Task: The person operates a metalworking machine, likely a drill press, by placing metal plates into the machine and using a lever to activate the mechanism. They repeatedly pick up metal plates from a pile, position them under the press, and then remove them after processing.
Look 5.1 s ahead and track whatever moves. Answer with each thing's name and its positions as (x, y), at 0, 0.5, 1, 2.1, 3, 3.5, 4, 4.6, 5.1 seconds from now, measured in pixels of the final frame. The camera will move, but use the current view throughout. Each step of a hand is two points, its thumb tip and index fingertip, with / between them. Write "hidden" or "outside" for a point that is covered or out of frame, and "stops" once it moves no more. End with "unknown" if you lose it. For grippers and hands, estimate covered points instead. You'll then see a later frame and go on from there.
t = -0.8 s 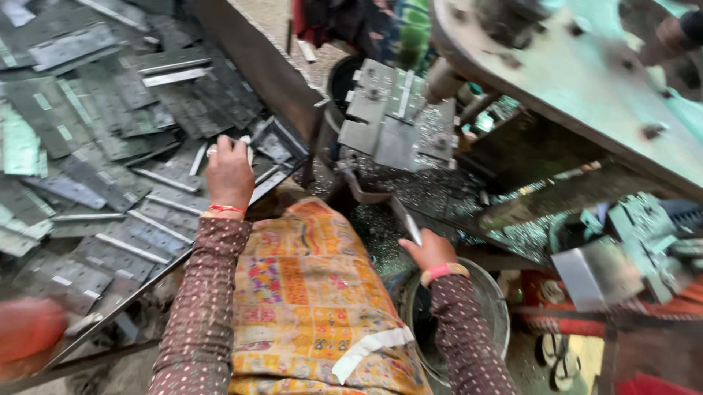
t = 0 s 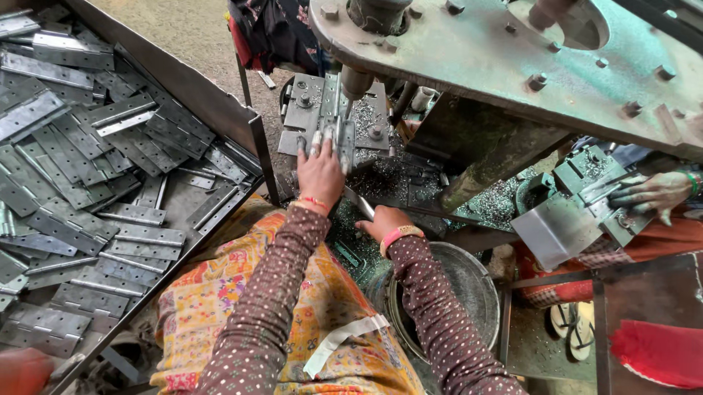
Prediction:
metal press lever handle: (364, 206) (361, 213) (360, 223) (362, 218) (364, 207) (358, 221) (360, 209) (359, 221) (364, 212)
steel hinge plate: (334, 143) (333, 130) (331, 124) (334, 95) (330, 134) (333, 130) (332, 115) (337, 105) (339, 93)
left hand: (336, 162)/(333, 151) (330, 162)/(327, 151) (329, 153)/(329, 139) (329, 125)/(327, 131) (328, 143)/(322, 123) (329, 155)/(325, 146) (329, 138)/(327, 137) (336, 135)/(333, 133) (337, 128)/(334, 128)
right hand: (359, 226)/(379, 224) (360, 238)/(376, 234) (356, 241)/(373, 238) (355, 233)/(374, 232) (372, 196)/(389, 195) (353, 237)/(373, 231) (358, 233)/(374, 226) (357, 242)/(373, 235) (362, 237)/(379, 232)

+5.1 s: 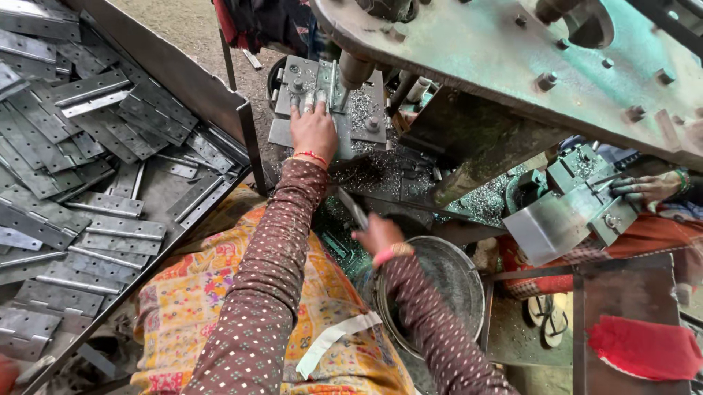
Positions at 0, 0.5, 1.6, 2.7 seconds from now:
steel hinge plate: (96, 104) (96, 104) (236, 137) (331, 130)
left hand: (329, 124)/(326, 124) (244, 155)/(232, 137) (226, 118)/(206, 94) (331, 158)/(327, 151)

